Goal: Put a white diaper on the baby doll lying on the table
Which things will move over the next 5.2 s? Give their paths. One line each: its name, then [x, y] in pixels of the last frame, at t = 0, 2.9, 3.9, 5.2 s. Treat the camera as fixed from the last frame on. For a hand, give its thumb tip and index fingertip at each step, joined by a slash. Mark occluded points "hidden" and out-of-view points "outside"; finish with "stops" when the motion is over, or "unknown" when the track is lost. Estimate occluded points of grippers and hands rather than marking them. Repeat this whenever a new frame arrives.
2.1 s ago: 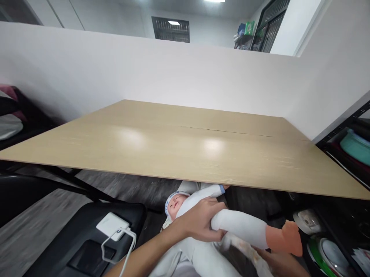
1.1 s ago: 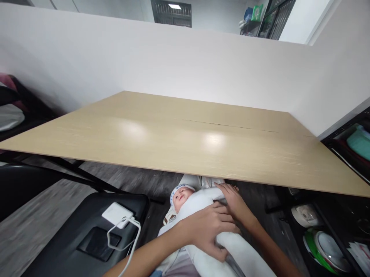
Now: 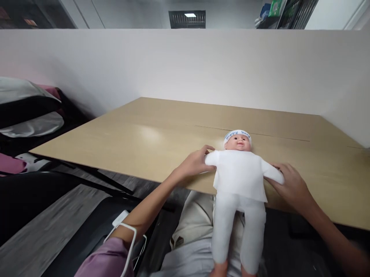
baby doll in white outfit: [239, 189] [237, 136] stops
white disposable diaper: [236, 239] [232, 245] [231, 253] [233, 216]
right hand: [267, 173]/[268, 167] [234, 233]/[234, 226] [259, 250]/[261, 235] [226, 214]/[223, 191]

